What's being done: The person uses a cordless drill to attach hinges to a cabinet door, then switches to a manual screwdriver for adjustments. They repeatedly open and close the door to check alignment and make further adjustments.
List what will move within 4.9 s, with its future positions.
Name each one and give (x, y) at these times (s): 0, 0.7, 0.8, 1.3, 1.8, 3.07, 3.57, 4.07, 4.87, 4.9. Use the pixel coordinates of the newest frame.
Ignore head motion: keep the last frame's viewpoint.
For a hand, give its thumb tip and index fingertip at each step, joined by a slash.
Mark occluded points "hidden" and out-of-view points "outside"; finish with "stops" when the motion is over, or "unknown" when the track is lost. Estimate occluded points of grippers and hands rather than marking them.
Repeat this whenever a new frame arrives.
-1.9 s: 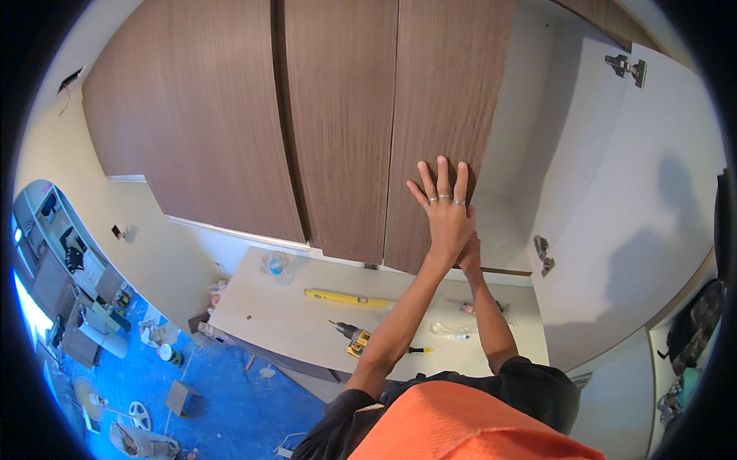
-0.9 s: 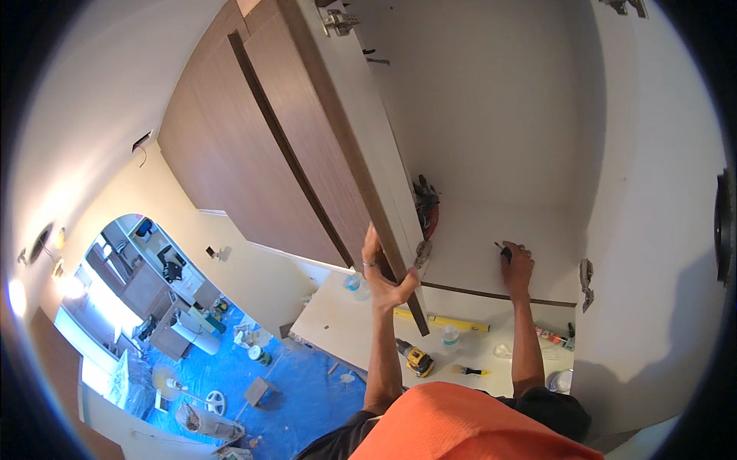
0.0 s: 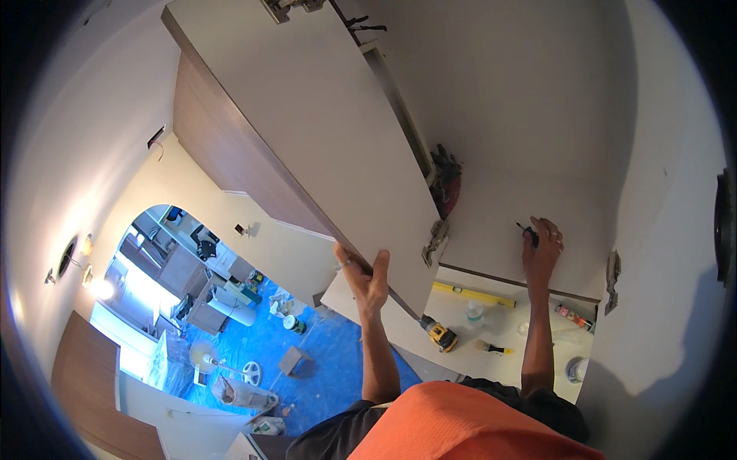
wood-grain cabinet door with white inner face: (322, 149) (309, 127) (309, 126) (307, 129) (364, 244) (300, 126) stops
yellow and black cordless drill: (441, 335) (441, 335) (441, 335) (441, 335) (441, 335) (441, 335) (441, 335) (434, 336) (455, 372) (456, 371)
left hand: (383, 252)/(349, 230) (375, 252)/(349, 244) (374, 253)/(349, 245) (375, 255)/(345, 245) (351, 249)/(315, 237) (439, 356)/(442, 359) (427, 355)/(431, 357) (405, 364)/(407, 366) (402, 343)/(407, 345) (404, 341)/(410, 342)
right hand: (529, 236)/(534, 219) (488, 228)/(487, 213) (475, 226)/(472, 211) (449, 230)/(446, 218) (424, 345)/(422, 339) (457, 361)/(456, 359) (444, 355)/(444, 347) (432, 345)/(433, 329) (445, 377)/(447, 369) (445, 378)/(447, 371)

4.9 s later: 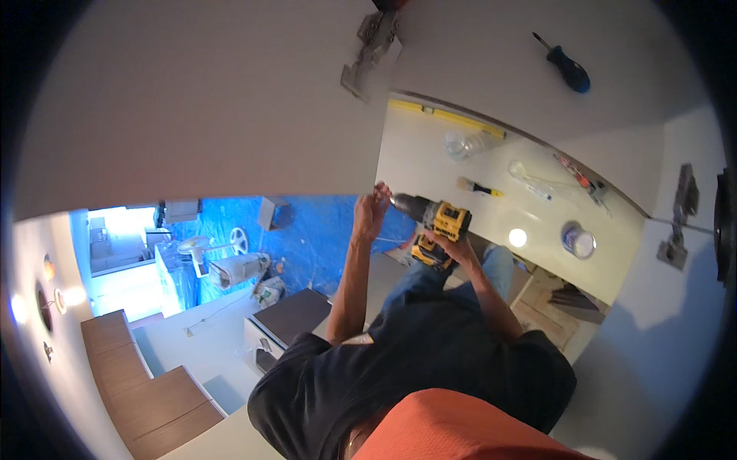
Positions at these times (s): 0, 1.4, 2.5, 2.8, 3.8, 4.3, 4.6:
yellow and black cordless drill: (439, 225) (484, 243) hidden hidden hidden hidden hidden
left hand: (369, 187)/(377, 187) (437, 179)/(442, 181) unknown
right hand: (426, 233)/(428, 222) (465, 253)/(469, 239) unknown

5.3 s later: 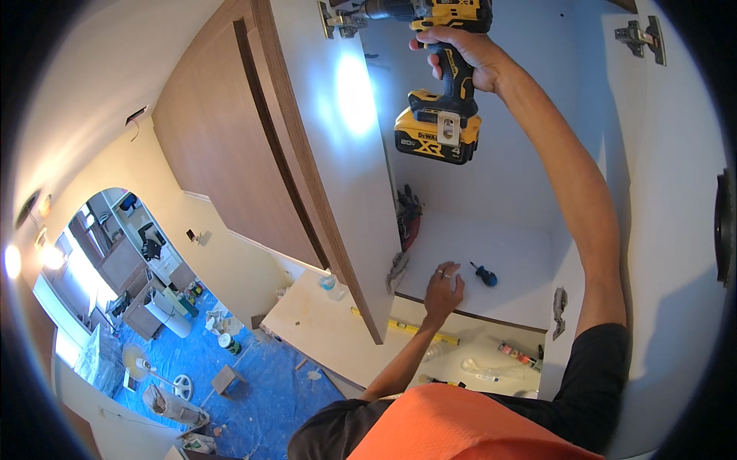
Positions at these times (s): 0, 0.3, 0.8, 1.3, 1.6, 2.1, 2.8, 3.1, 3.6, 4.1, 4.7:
wood-grain cabinet door with white inner face: (340, 149) (340, 149) (340, 149) (340, 149) (340, 149) (340, 149) (340, 149) (340, 149) (330, 234) (316, 223) (306, 233)
yellow and black cordless drill: (448, 71) (448, 71) (444, 68) (449, 69) (445, 68) (453, 43) (466, 50) (472, 92) (504, 293) (453, 300) (449, 302)
left hand: (458, 276)/(458, 265) (459, 277)/(459, 265) (459, 276)/(458, 264) (456, 276)/(455, 265) (459, 277)/(458, 265) (458, 277)/(458, 265) (458, 278)/(458, 266) (452, 280)/(455, 269) (368, 277)/(332, 263) (368, 280)/(326, 266) (365, 282)/(321, 270)
right hand: (420, 37)/(416, 39) (420, 38)/(415, 40) (416, 37)/(413, 36) (420, 39)/(416, 39) (419, 36)/(414, 37) (420, 43)/(421, 36) (425, 31)/(432, 29) (443, 73)/(442, 68) (494, 275)/(492, 262) (444, 299)/(441, 292) (437, 303)/(434, 295)

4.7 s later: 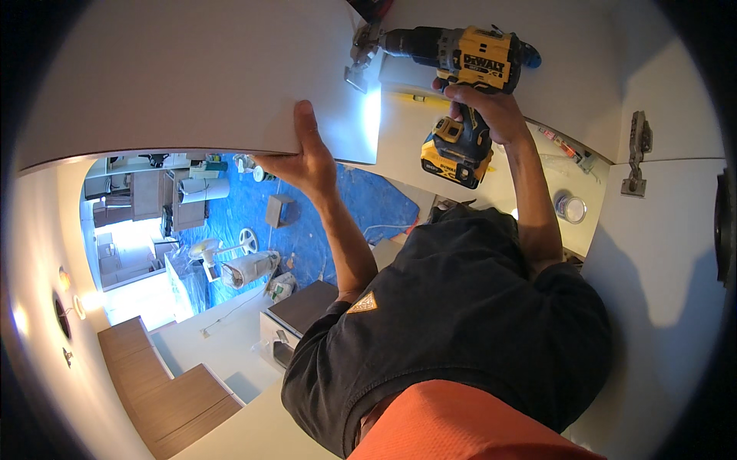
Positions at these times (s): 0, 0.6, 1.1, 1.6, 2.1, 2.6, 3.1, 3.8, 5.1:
wood-grain cabinet door with white inner face: (207, 78) (228, 75) (226, 68) (222, 64) (230, 56) (229, 42) (238, 60) (236, 75) (236, 75)
yellow and black cordless drill: (470, 92) (466, 98) (468, 98) (465, 102) (476, 136) (487, 163) (498, 191) (525, 264) (513, 189)
left hand: (310, 105)/(246, 114) (312, 106)/(270, 113) (317, 101)/(257, 105) (318, 97)/(261, 95) (318, 100)/(271, 88) (317, 96)/(269, 79) (315, 94)/(256, 79) (461, 182)/(458, 181) (430, 108)/(440, 106)
right hand: (450, 95)/(444, 81) (446, 98)/(440, 89) (445, 97)/(440, 80) (446, 96)/(439, 83) (460, 141)/(459, 123) (471, 170)/(475, 151) (484, 198)/(492, 183) (514, 263)/(519, 260) (491, 201)/(491, 183)

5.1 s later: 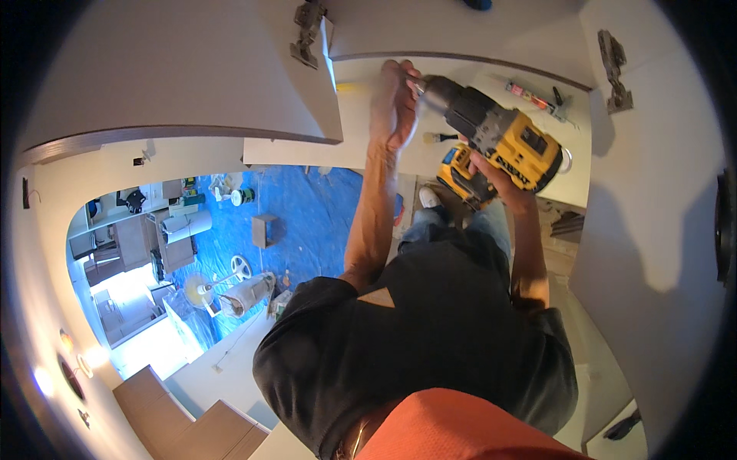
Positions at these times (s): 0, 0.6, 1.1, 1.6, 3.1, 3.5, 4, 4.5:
yellow and black cordless drill: (493, 140) (456, 78) (439, 46) (435, 43) (429, 43) (430, 45) (434, 45) (462, 152)
left hand: (385, 72)/(395, 68) (337, 30)/(352, 13) (345, 26)/(337, 7) (351, 30)/(337, 11) (407, 50)/(404, 55) (408, 50)/(406, 53) (399, 54)/(400, 44) (446, 127)/(458, 128)
right hand: (473, 158)/(468, 138) (438, 84)/(429, 68) (420, 49)/(411, 38) (416, 49)/(407, 40) (413, 45)/(406, 43) (413, 53)/(406, 43) (417, 54)/(413, 54) (454, 165)/(464, 129)

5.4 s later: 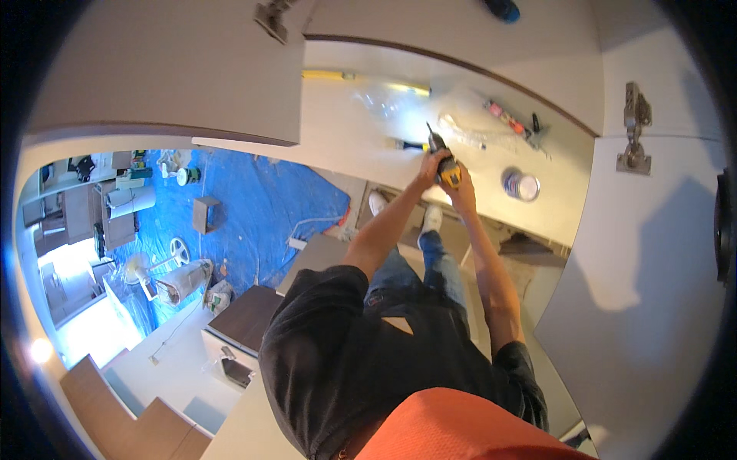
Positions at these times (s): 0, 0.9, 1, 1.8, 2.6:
wood-grain cabinet door with white inner face: (167, 69) outside outside hidden hidden
yellow and black cordless drill: (446, 164) (434, 177) stops
left hand: (447, 156)/(450, 156) (377, 151)/(381, 146) (374, 147)/(377, 142) (358, 110)/(357, 100) unknown
right hand: (440, 182)/(456, 161) (311, 84)/(336, 24) (326, 72)/(354, 13) outside outside

